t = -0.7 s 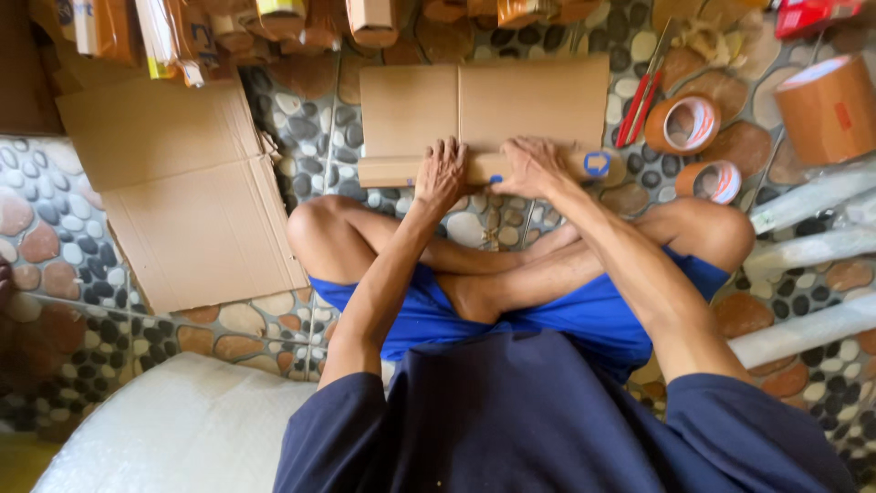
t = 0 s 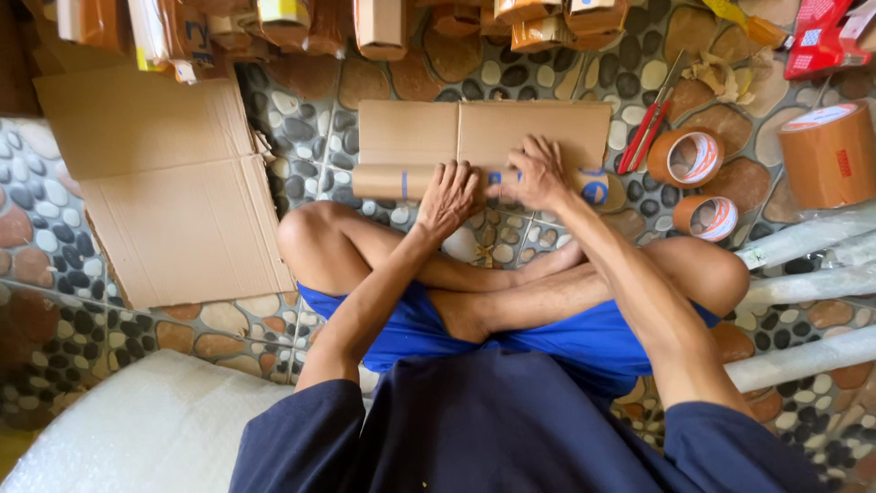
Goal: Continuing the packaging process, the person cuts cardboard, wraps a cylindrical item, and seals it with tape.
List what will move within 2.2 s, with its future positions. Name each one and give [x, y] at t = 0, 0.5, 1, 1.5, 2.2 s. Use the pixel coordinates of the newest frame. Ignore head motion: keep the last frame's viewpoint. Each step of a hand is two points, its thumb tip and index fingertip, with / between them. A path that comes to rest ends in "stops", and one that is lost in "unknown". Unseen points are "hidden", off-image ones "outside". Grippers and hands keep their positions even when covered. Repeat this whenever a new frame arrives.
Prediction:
brown cardboard wrap with blue print: [485, 157] [485, 140] [490, 133] [492, 131] [472, 167]
left hand: [488, 215]/[485, 176] [525, 176]/[486, 136] [528, 162]/[496, 95] [508, 144]/[492, 124] [493, 194]/[474, 142]
right hand: [478, 201]/[505, 174] [497, 98]/[516, 89] [489, 117]/[516, 119] [499, 163]/[512, 115] [649, 180]/[666, 160]

